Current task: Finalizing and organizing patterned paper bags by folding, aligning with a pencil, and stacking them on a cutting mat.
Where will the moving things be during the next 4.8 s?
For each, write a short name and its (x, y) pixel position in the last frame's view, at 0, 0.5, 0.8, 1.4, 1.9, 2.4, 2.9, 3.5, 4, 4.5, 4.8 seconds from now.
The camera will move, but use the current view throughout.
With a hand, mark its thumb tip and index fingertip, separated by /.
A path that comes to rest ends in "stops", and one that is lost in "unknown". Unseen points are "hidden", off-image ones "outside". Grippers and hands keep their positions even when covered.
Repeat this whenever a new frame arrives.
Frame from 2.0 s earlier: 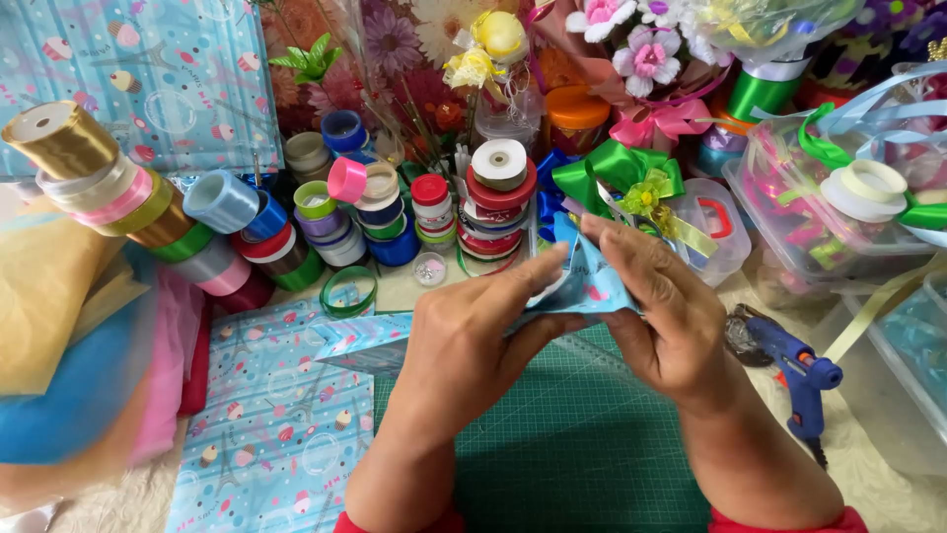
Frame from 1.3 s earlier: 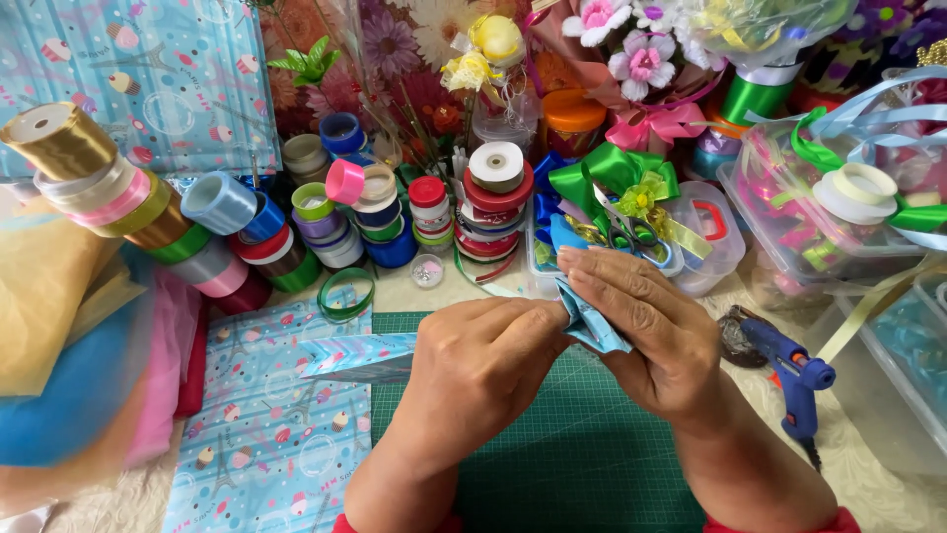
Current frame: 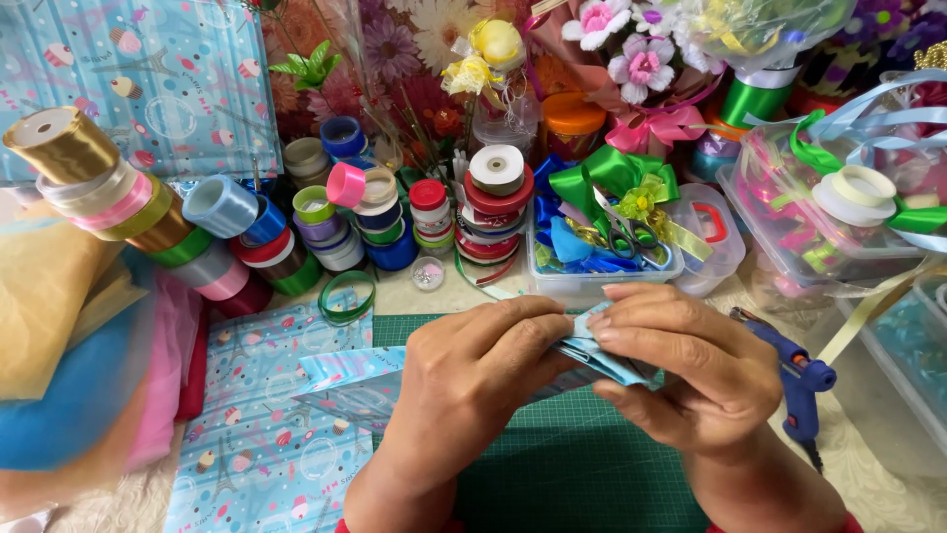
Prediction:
blue cupcake-patterned paper bag: (481, 370) (482, 378) (485, 376) (488, 368) (547, 332) (488, 182) (552, 281) (559, 251) (566, 247) (570, 230) (576, 232)
left hand: (578, 343)/(565, 327) (586, 371)/(569, 355) (587, 368)/(567, 352) (582, 344)/(564, 346) (486, 310)/(483, 302) (334, 190)/(351, 214) (395, 226)/(435, 190) (375, 242)/(411, 198) (378, 240)/(414, 198) (408, 245)/(407, 183) (367, 274)/(402, 178)
right hand: (599, 384)/(605, 337) (616, 392)/(611, 351) (618, 367)/(606, 349) (590, 359)/(604, 347) (707, 354)/(798, 187) (591, 275)/(626, 182) (670, 305)/(650, 248) (728, 228)/(761, 177) (726, 218)/(756, 206) (757, 196)/(757, 213) (798, 178)/(779, 209)

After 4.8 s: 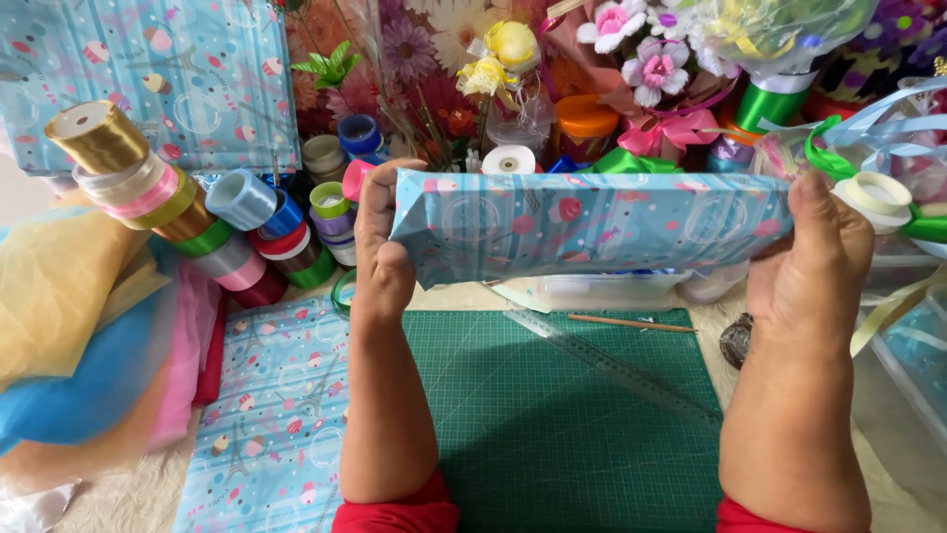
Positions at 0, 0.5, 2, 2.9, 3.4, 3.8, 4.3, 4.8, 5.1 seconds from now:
blue cupcake-patterned paper bag: (584, 225) (574, 309) (580, 335) (577, 325) (578, 317) (573, 314) (569, 315) (576, 316) (568, 310)
left hand: (384, 257)/(419, 170) (386, 319)/(411, 270) (431, 302)/(435, 311) (498, 330)/(500, 299) (502, 318)/(504, 292) (501, 314)/(505, 294) (509, 304)/(508, 285) (540, 298)/(537, 289) (537, 289)/(539, 282)
right hand: (807, 177)/(788, 209) (742, 268)/(741, 277) (718, 296)/(729, 307) (698, 293)/(717, 266) (561, 338)/(546, 316) (550, 322)/(533, 301) (695, 285)/(699, 256) (682, 289)/(683, 273) (687, 306)/(682, 280)

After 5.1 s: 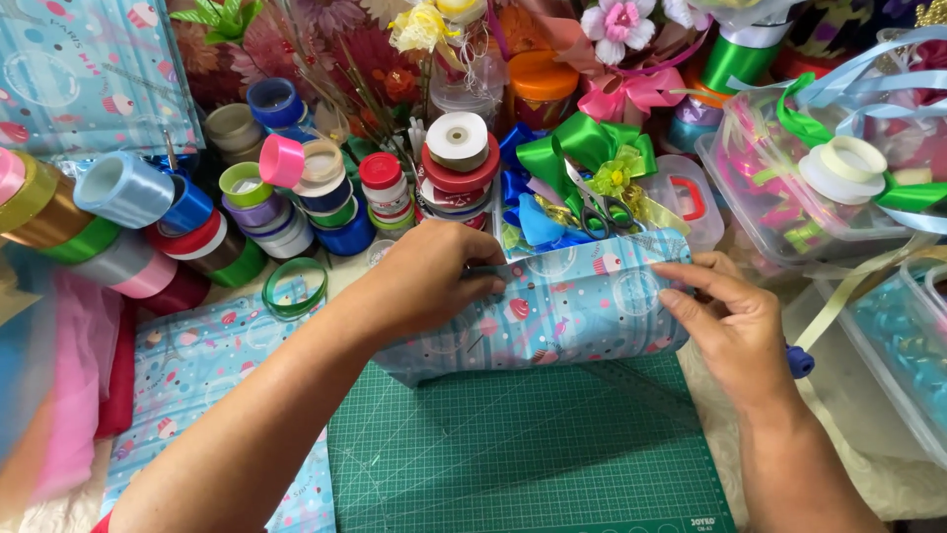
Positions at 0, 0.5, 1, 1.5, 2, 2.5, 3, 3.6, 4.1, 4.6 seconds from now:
blue cupcake-patterned paper bag: (533, 308) (479, 315) (467, 366) (446, 371) (456, 348) (478, 312) (503, 338) (521, 319) (523, 317) (518, 325)
left hand: (497, 288)/(499, 278) (434, 285)/(439, 282) (422, 308)/(430, 312) (537, 342)/(539, 325) (555, 307)/(568, 284) (560, 385)/(563, 226) (596, 366)/(582, 257) (616, 336)/(597, 235) (615, 318)/(606, 235) (610, 316)/(626, 273)
right hand: (663, 297)/(657, 268) (615, 313)/(610, 279) (608, 376)/(587, 350) (582, 377)/(568, 362) (587, 333)/(585, 320) (620, 256)/(578, 265) (654, 294)/(625, 283) (707, 267)/(664, 240) (643, 292)/(690, 189) (639, 273)/(682, 201)

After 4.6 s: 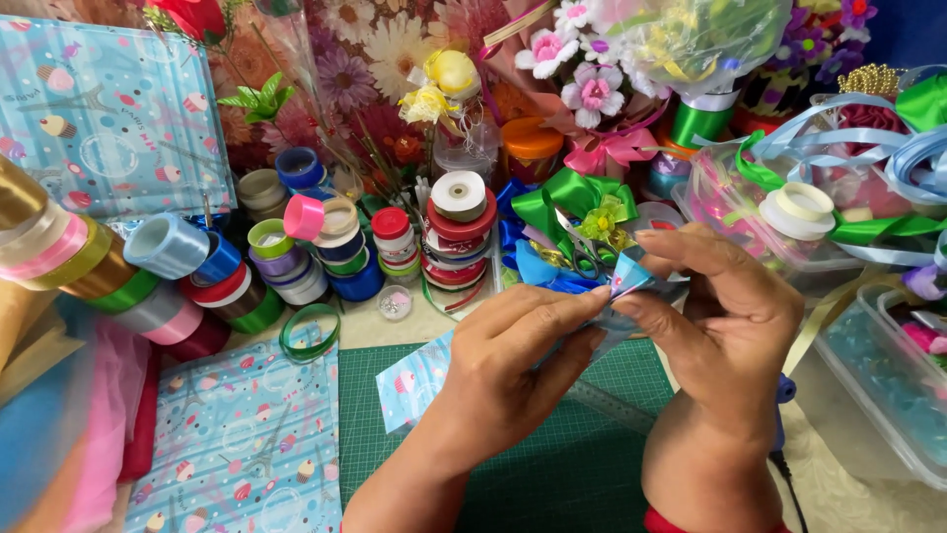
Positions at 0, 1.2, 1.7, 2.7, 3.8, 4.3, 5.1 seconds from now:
blue cupcake-patterned paper bag: (521, 343) (566, 329) (564, 293) (546, 283) (492, 294) (484, 297) (525, 301)
left hand: (597, 331)/(606, 293) (499, 412)/(469, 317) (378, 343)/(371, 296) (366, 282)/(361, 280) (376, 295)/(362, 294) (412, 302)/(396, 297) (512, 312)/(496, 258)
right hand: (620, 297)/(651, 237) (701, 291)/(722, 277) (779, 229)/(793, 230) (748, 234)/(772, 226) (551, 325)/(551, 281) (537, 333)/(545, 287) (528, 328)/(527, 289)

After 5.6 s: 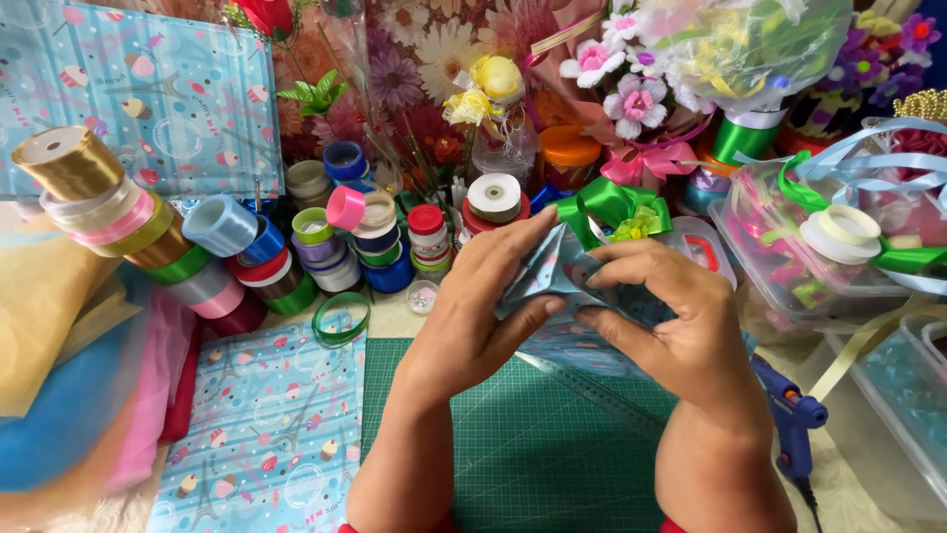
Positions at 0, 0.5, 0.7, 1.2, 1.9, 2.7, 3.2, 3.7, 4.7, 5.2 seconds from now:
blue cupcake-patterned paper bag: (570, 308) (574, 320) (568, 343) (554, 367) (502, 310) (471, 415) (482, 390) (470, 399) stops
left hand: (558, 304)/(549, 219) (560, 317)/(570, 265) (521, 313)/(534, 275) (481, 321)/(483, 315) (359, 278)/(367, 279) (538, 526)/(542, 483) (591, 499)/(571, 422) (497, 482)/(453, 406) (477, 505)/(460, 473) outside/(498, 504)
right hand: (579, 311)/(594, 284) (597, 297)/(617, 278) (595, 329)/(626, 294) (591, 353)/(594, 332) (667, 279)/(687, 234) (529, 297)/(510, 294) (533, 361)/(505, 335) (535, 454)/(534, 394) (560, 491)/(526, 440) (605, 447)/(579, 428)

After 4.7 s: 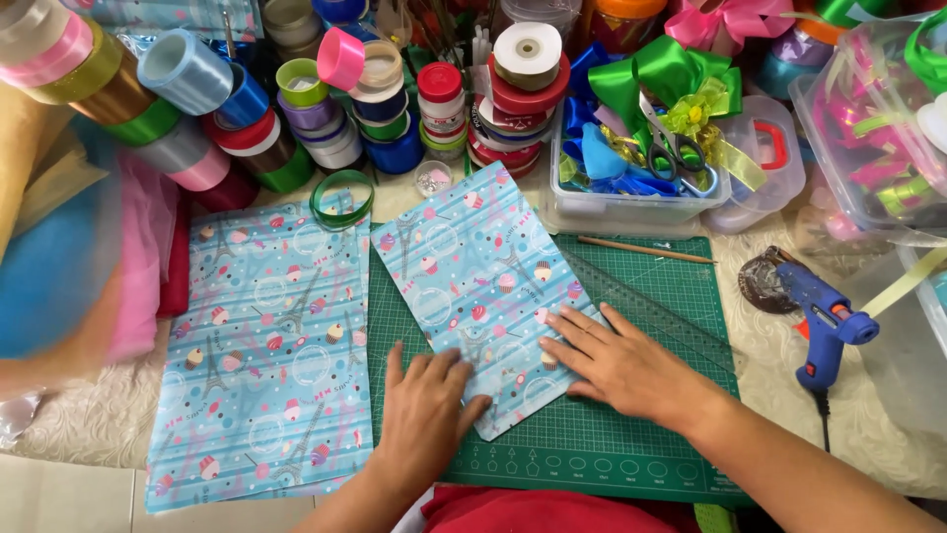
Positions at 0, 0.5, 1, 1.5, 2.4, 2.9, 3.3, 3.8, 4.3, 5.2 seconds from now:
blue cupcake-patterned paper bag: (485, 296) (490, 299) (498, 312) (508, 323) (514, 329) (512, 331) (516, 328) (516, 317) (484, 319) (478, 315)
clear plastic ruler: (644, 309) (644, 309) (644, 309) (644, 309) (644, 309) (644, 309) (644, 309) (644, 309) (644, 309) (608, 269)
left hand: (486, 397)/(470, 367) (518, 447)/(508, 399) (543, 458)/(558, 397) (588, 348)/(605, 302) (535, 280)/(499, 231) (479, 260)/(451, 222) (469, 289)/(448, 232) (416, 320)/(393, 277) (463, 236)/(466, 177) (552, 406)/(559, 342)
right hand: (570, 389)/(541, 340) (623, 352)/(599, 332) (610, 333)/(601, 295) (589, 334)/(594, 284) (579, 336)/(593, 286) (600, 313)/(589, 288) (609, 308)/(607, 263) (628, 293)/(620, 284) (560, 393)/(577, 365) (619, 303)/(627, 286)

